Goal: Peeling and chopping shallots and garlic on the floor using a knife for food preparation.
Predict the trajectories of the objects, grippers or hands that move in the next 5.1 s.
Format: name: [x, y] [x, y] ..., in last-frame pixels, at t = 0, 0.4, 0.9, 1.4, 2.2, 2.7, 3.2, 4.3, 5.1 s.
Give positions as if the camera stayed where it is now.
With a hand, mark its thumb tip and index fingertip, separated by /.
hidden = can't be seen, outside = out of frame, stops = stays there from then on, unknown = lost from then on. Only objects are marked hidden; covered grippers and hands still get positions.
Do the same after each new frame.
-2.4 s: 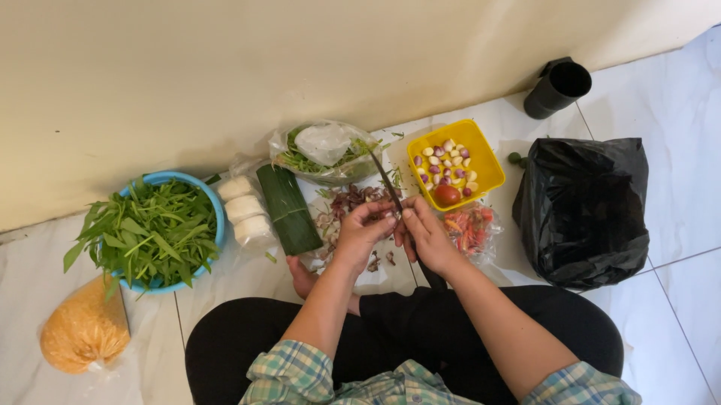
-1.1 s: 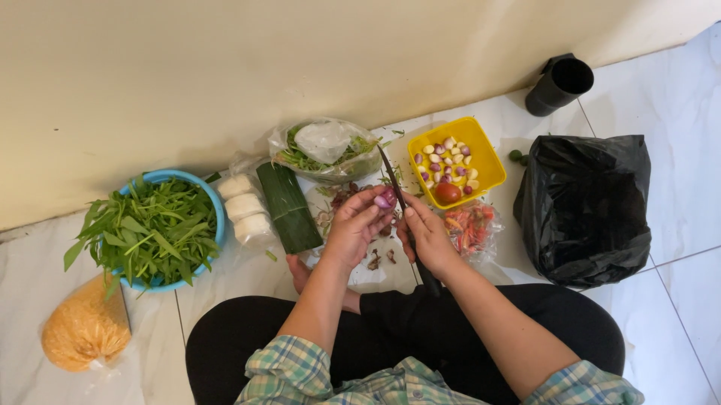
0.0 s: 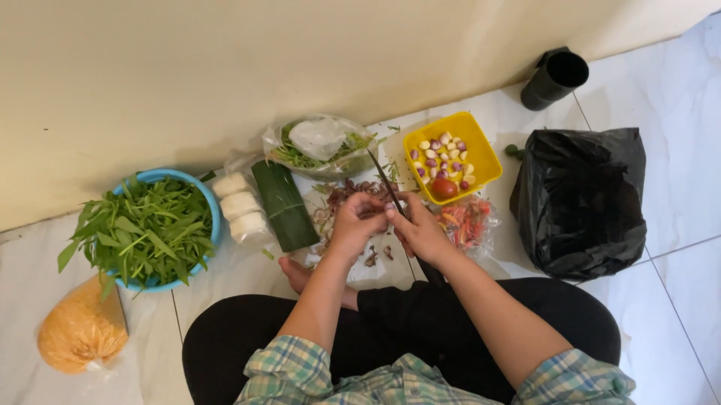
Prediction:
black kitchen knife: [403, 214] [466, 189] [412, 218] [402, 209] [400, 210] [391, 212] [388, 214] [402, 212] [396, 210]
purple shallot: [382, 208] [447, 174] hidden hidden hidden hidden hidden hidden hidden
left hand: [392, 215]/[379, 202] [368, 228]/[378, 215] [362, 230]/[364, 214] [376, 208]/[369, 194] [365, 197]/[370, 188] [370, 202]/[363, 193] [377, 204]/[367, 195] [380, 208]/[382, 197] [375, 203]/[369, 192]
right hand: [392, 212]/[395, 203] [450, 178]/[480, 169] [395, 222]/[406, 193] [403, 209]/[393, 187] [388, 220]/[384, 197] [391, 223]/[382, 195] [390, 225]/[384, 197] [411, 198]/[403, 205] [402, 207]/[390, 190]

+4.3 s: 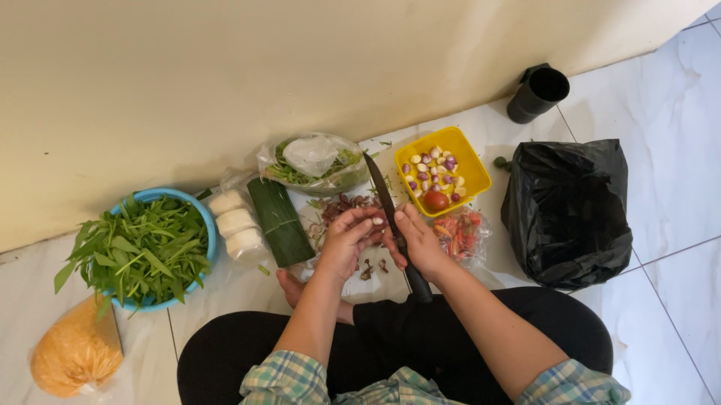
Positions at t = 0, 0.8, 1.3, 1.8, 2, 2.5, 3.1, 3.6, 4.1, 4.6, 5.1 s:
black kitchen knife: [394, 225] [388, 223] [381, 223] [381, 214] [388, 215] [379, 219] [382, 219] [384, 220] [386, 216] [398, 221] [402, 210]
purple shallot: [379, 222] [371, 213] [368, 217] [374, 215] [369, 211] [362, 210] [368, 211] [370, 209] [367, 208] [365, 206] [383, 222]
left hand: [373, 221]/[374, 210] [367, 217]/[362, 205] [368, 216]/[360, 211] [372, 222]/[364, 212] [366, 217]/[360, 207] [365, 216]/[356, 204] [365, 213]/[360, 198] [366, 213]/[360, 196] [364, 213]/[361, 204] [359, 209]/[356, 199] [369, 206]/[385, 220]
right hand: [403, 211]/[395, 219] [394, 221]/[382, 203] [379, 231]/[373, 214] [386, 220]/[380, 211] [391, 223]/[383, 215] [384, 231]/[370, 205] [392, 223]/[381, 196] [392, 220]/[375, 202] [396, 218]/[381, 198] [392, 221]/[390, 217] [392, 213]/[389, 214]

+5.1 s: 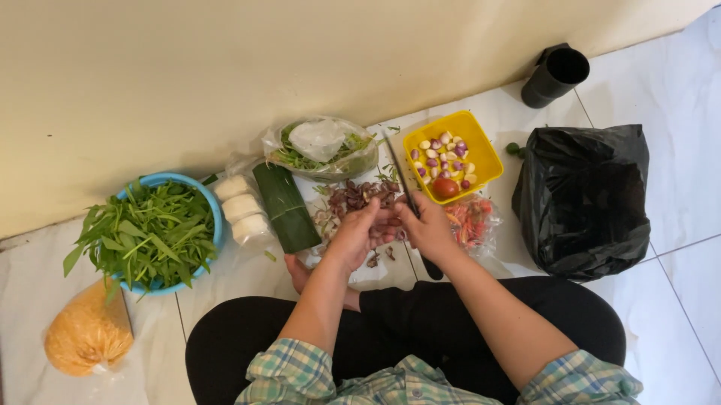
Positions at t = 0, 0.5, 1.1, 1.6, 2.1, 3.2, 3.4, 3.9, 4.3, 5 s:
black kitchen knife: [411, 202] [461, 186] [402, 206] [394, 212] [404, 210] [396, 209] [395, 209] [393, 214] [403, 210] [409, 212]
purple shallot: [392, 214] [445, 178] hidden hidden hidden hidden hidden hidden hidden hidden
purple shallot: hidden hidden [375, 198] [378, 203] [387, 205] [382, 205] [382, 204] [376, 204] [392, 206] [372, 197]
left hand: [378, 198]/[394, 212] [383, 213]/[387, 189] [376, 204]/[371, 188] [383, 207]/[373, 195] [385, 209]/[384, 192] [376, 206]/[373, 194] [375, 205]/[372, 193] [374, 206]/[369, 199] [393, 214]/[387, 203] [365, 195]/[362, 189]
right hand: [402, 205]/[398, 206] [447, 180]/[450, 161] [402, 211]/[390, 186] [392, 222]/[384, 197] [413, 200]/[401, 196] [403, 213]/[386, 194] [402, 213]/[386, 194] [391, 224]/[381, 198] [398, 212]/[396, 201] [410, 203]/[400, 199]

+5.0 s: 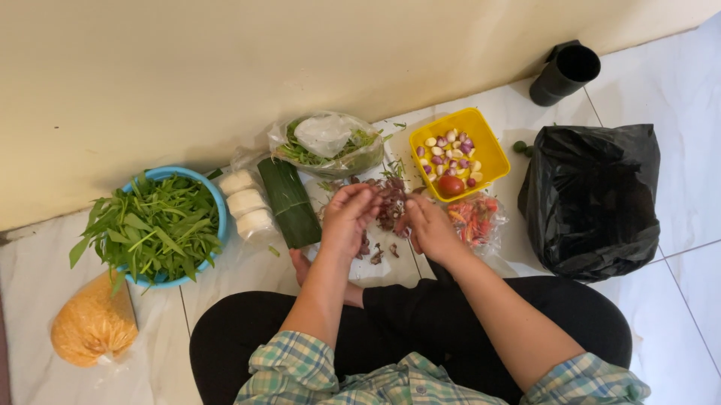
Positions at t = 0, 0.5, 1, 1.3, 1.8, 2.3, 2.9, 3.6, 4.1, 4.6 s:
black kitchen knife: [412, 210] [407, 208] [465, 189] [476, 184] [413, 204] [406, 207] [398, 212] [405, 209] [406, 206] [398, 206]
purple shallot: [375, 195] [369, 196] [446, 175] hidden hidden hidden hidden hidden hidden hidden
left hand: [369, 192]/[365, 187] [367, 195]/[363, 189] [397, 235]/[409, 223] [383, 236]/[385, 228] [387, 199]/[389, 183] [379, 195]/[379, 181] [386, 204]/[380, 196] [395, 208]/[389, 190] [378, 198]/[374, 187] [385, 200]/[379, 192]
right hand: [413, 201]/[403, 197] [392, 213]/[401, 193] [446, 182]/[489, 170] [457, 188]/[491, 161] [421, 199]/[404, 186] [411, 210]/[393, 187] [399, 221]/[394, 196] [415, 200]/[401, 199] [412, 204]/[403, 205] [399, 213]/[392, 192]

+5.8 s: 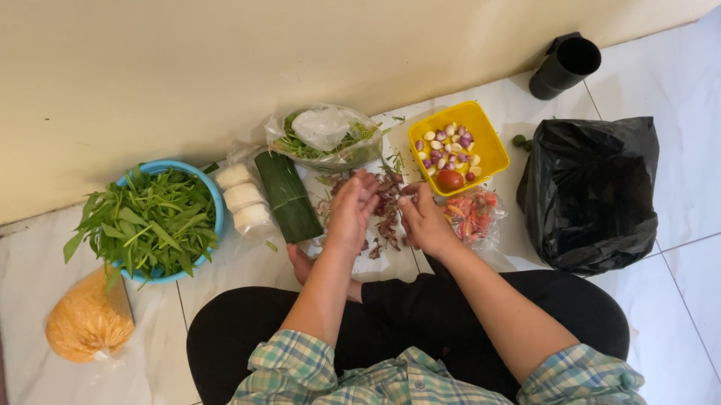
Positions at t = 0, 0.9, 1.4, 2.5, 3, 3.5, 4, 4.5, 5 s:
purple shallot: hidden [380, 213] [382, 191] [393, 194] [384, 192] [376, 187] [382, 190] [377, 189] [386, 186]
left hand: [355, 179]/[362, 169] [385, 224]/[381, 214] [383, 198]/[375, 187] [394, 201]/[387, 184] [389, 196]/[385, 184] [379, 190]/[374, 177] [384, 194]/[376, 185] [385, 189]/[378, 179] [388, 194]/[384, 170]
right hand: [404, 201]/[405, 194] [412, 195]/[411, 189] [403, 213]/[389, 189] [416, 192]/[398, 189] [408, 196]/[395, 192] [405, 202]/[403, 197] [400, 207]/[390, 188] [407, 200]/[387, 188] [416, 192]/[398, 181]

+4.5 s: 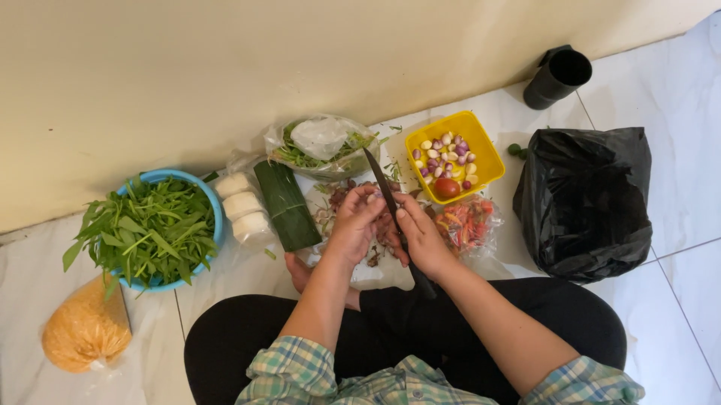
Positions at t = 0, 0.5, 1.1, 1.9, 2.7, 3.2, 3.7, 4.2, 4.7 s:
black kitchen knife: [397, 219] [404, 213] [412, 201] [408, 210] [428, 206] [414, 208] [419, 198] [425, 193] [412, 198]
purple shallot: [375, 199] [384, 196] [386, 198] [390, 206] hidden hidden hidden hidden hidden
purple shallot: hidden hidden hidden hidden [366, 217] [384, 202] [392, 202] [392, 208] [400, 207]
left hand: [383, 199]/[376, 189] [386, 204]/[382, 180] [387, 204]/[383, 187] [394, 214]/[387, 201] [370, 230]/[367, 215] [378, 204]/[367, 182] [391, 211]/[382, 196] [389, 207]/[385, 201] [397, 212]/[392, 195]
right hand: [405, 210]/[385, 198] [413, 202]/[395, 191] [419, 197]/[407, 181] [401, 204]/[396, 202] [410, 209]/[420, 182] [395, 216]/[398, 196] [396, 210]/[401, 195] [397, 208]/[408, 193] [385, 217]/[392, 199]

